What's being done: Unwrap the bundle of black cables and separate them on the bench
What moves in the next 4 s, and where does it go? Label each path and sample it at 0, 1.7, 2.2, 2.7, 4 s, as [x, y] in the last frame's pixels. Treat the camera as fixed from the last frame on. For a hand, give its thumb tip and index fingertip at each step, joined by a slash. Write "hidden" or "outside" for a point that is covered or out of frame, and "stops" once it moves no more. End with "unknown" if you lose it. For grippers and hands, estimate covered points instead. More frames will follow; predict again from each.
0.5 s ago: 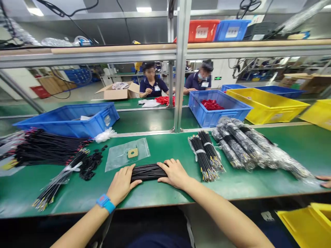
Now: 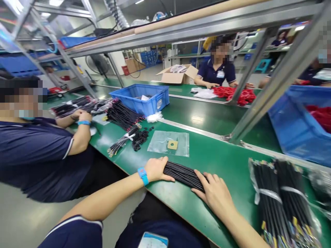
bundle of black cables: [184, 176] hidden [185, 174] [180, 171] [176, 164]
left hand: [174, 181]/[165, 163] [158, 176]/[157, 161] [162, 175]/[164, 166] [165, 166]/[165, 167] [169, 152]/[170, 153]

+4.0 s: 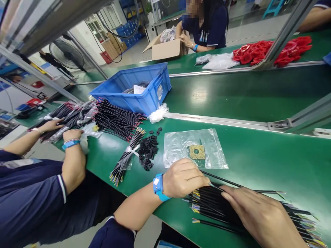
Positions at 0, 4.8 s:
left hand: [211, 185]/[209, 181] [157, 128]/[158, 128]
right hand: [230, 197]/[224, 194] [234, 176]/[231, 173]

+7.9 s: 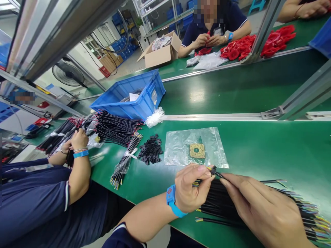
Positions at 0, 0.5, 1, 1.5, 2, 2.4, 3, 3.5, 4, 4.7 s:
single black cable: [228, 180] [227, 180] [227, 183] [229, 187] [231, 189] [236, 188] [270, 187] [259, 159] [257, 137] [257, 137]
small black plastic clip: [213, 170] [216, 172] [219, 179] [221, 185] [223, 187] [223, 184] [236, 176] [231, 155] [219, 129] [219, 129]
left hand: [210, 177]/[203, 167] [217, 182]/[205, 166] [221, 184]/[216, 178] [225, 191]/[221, 183] [226, 193]/[222, 184] [223, 189]/[220, 181] [155, 137]/[160, 134] [156, 135]/[156, 133] [164, 148]/[161, 143] [159, 139]/[159, 138]
right hand: [226, 178]/[225, 176] [228, 182]/[224, 178] [231, 185]/[224, 182] [230, 187]/[225, 189] [227, 188]/[224, 190] [232, 190]/[225, 187] [248, 187]/[243, 183] [235, 164]/[234, 157] [215, 172]/[216, 168] [220, 159]/[217, 156]

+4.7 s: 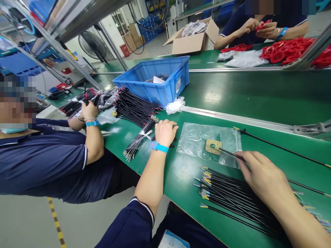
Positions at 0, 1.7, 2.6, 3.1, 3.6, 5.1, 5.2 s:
single black cable: [238, 157] [251, 165] [254, 164] [251, 165] [268, 179] [246, 185] [247, 184]
small black plastic clip: hidden [178, 134] [212, 138] [221, 149] [221, 151] [238, 181] [239, 180]
left hand: [175, 126]/[175, 125] [179, 137]/[181, 135] [215, 140]/[211, 137] [223, 152]/[221, 144] [227, 156]/[218, 149] [248, 189]/[240, 182] [242, 189]/[240, 174]
right hand: [239, 157]/[234, 154] [259, 173]/[254, 157] [274, 185]/[265, 163] [274, 183]/[263, 165] [272, 196]/[253, 173] [248, 183]/[239, 185] [251, 183]/[242, 183]

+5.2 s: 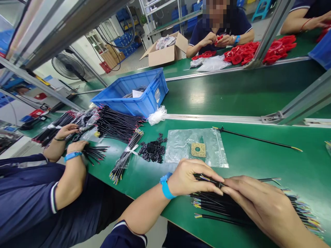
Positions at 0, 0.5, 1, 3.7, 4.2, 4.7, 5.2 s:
single black cable: [228, 187] [239, 190] [240, 185] [260, 144] [259, 140] [257, 146] [257, 146]
small black plastic clip: [220, 185] [225, 183] [229, 181] [222, 132] [220, 132] [218, 135] [218, 135]
small black plastic clip: hidden hidden hidden [165, 130] [165, 128] [170, 131] [175, 127]
left hand: [223, 194]/[221, 177] [157, 129]/[154, 125] [154, 132]/[153, 130] [165, 134]/[167, 128] [167, 131]/[165, 126] [172, 134]/[170, 129] [179, 132]/[174, 125]
right hand: [230, 186]/[224, 186] [238, 189]/[235, 186] [239, 187]/[234, 178] [261, 143]/[256, 143] [257, 139]/[260, 140] [222, 175]/[221, 176] [220, 175]/[218, 175]

